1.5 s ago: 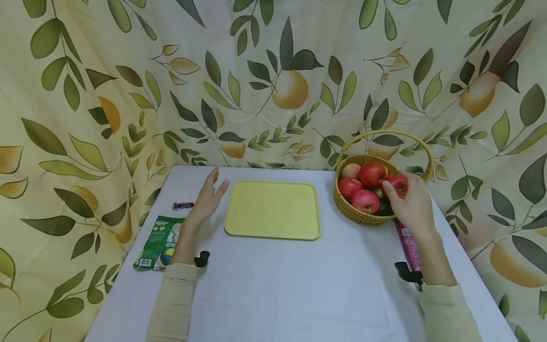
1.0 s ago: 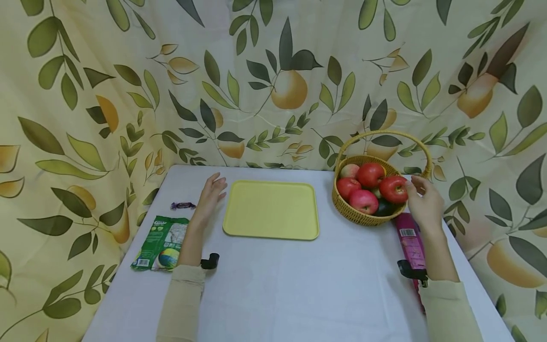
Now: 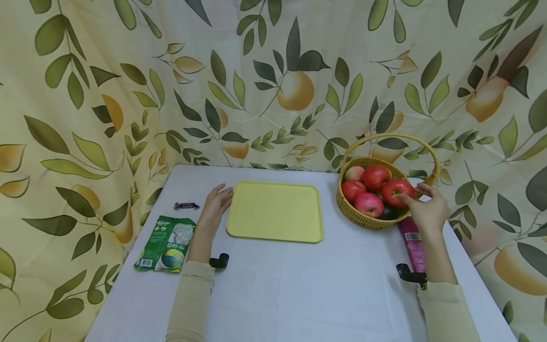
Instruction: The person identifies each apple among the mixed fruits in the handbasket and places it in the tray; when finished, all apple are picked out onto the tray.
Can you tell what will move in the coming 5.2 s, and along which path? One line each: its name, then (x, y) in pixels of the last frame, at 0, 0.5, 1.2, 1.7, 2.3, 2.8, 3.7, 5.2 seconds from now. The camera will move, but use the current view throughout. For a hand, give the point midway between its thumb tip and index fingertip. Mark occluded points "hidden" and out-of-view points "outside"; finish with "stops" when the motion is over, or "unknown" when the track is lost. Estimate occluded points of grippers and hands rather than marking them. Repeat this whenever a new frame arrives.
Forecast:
red apple: (397, 193) (398, 193) (395, 187) (373, 178) (347, 175) (334, 174) (311, 171) (270, 177)
left hand: (237, 187) (237, 195) stops
right hand: (419, 187) (420, 185) (417, 180) (396, 172) (367, 168) (353, 167) (330, 166) (286, 173)

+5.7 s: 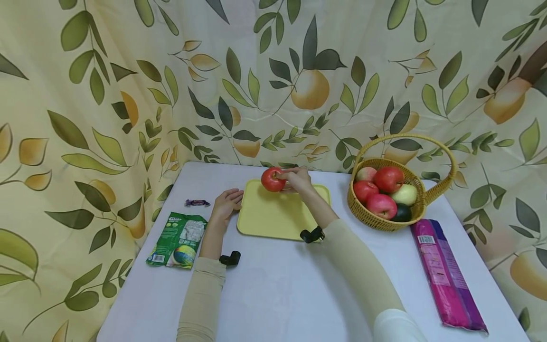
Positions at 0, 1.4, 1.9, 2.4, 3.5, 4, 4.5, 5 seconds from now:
red apple: (273, 180) (263, 186) stops
right hand: (289, 174) (279, 180) (291, 171) (316, 162) (394, 182) (402, 193) (397, 199) (396, 199)

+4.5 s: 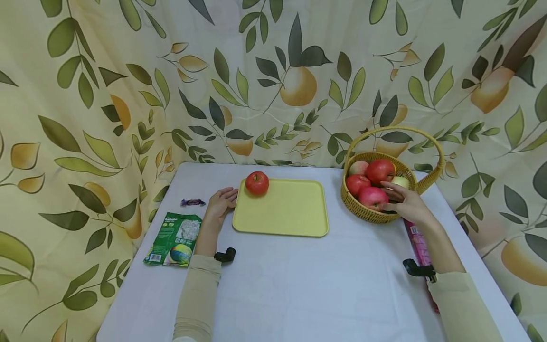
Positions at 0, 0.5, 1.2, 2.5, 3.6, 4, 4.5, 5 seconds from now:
pink apple: (373, 198) (373, 197) (375, 196) (360, 178) (334, 173) (327, 172) (316, 173) (308, 174)
right hand: (388, 192) (386, 192) (390, 187) (379, 171) (351, 165) (343, 166) (334, 165) (324, 167)

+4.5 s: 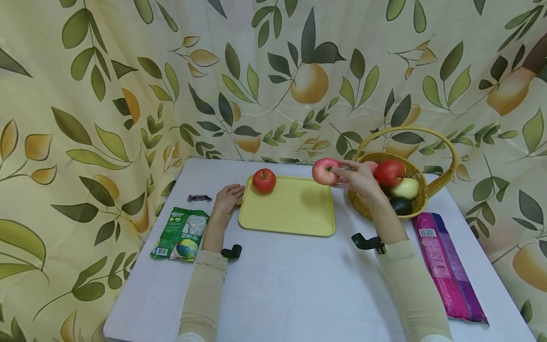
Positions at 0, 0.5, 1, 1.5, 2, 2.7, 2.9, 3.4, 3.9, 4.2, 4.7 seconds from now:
pink apple: (326, 172) (316, 173) (308, 176) (302, 181) (297, 185) stops
right hand: (344, 165) (333, 166) (324, 170) (316, 176) (311, 178) (317, 178) (321, 173) (336, 159) (353, 154) (364, 152) (379, 150)

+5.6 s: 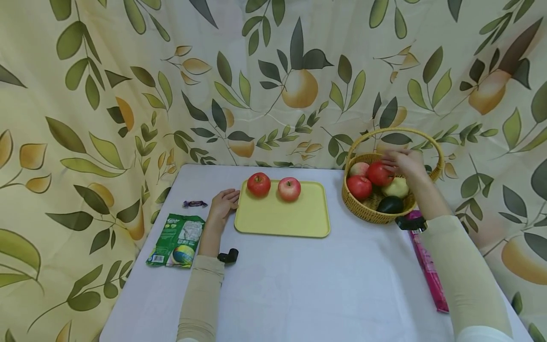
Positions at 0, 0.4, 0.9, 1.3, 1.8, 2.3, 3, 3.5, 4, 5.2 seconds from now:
large red apple: (380, 174) (380, 174) (379, 174) (379, 174) (377, 172) (378, 171) (379, 168) (376, 168) (368, 168) (351, 172)
right hand: (394, 150) (399, 156) (400, 164) (399, 165) (397, 164) (397, 163) (399, 160) (396, 160) (387, 160) (371, 164)

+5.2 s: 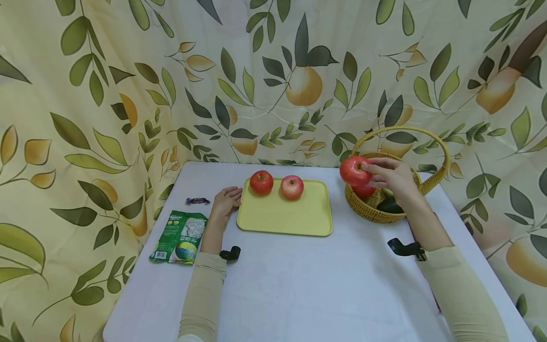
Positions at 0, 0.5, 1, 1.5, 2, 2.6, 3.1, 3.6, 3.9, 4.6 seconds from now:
large red apple: (356, 171) (347, 171) (337, 172) (327, 173) (315, 175) (298, 182) (286, 188) (276, 194) (272, 198) (265, 205)
right hand: (375, 163) (367, 164) (357, 164) (346, 165) (334, 167) (316, 173) (301, 180) (292, 186) (287, 189) (278, 196)

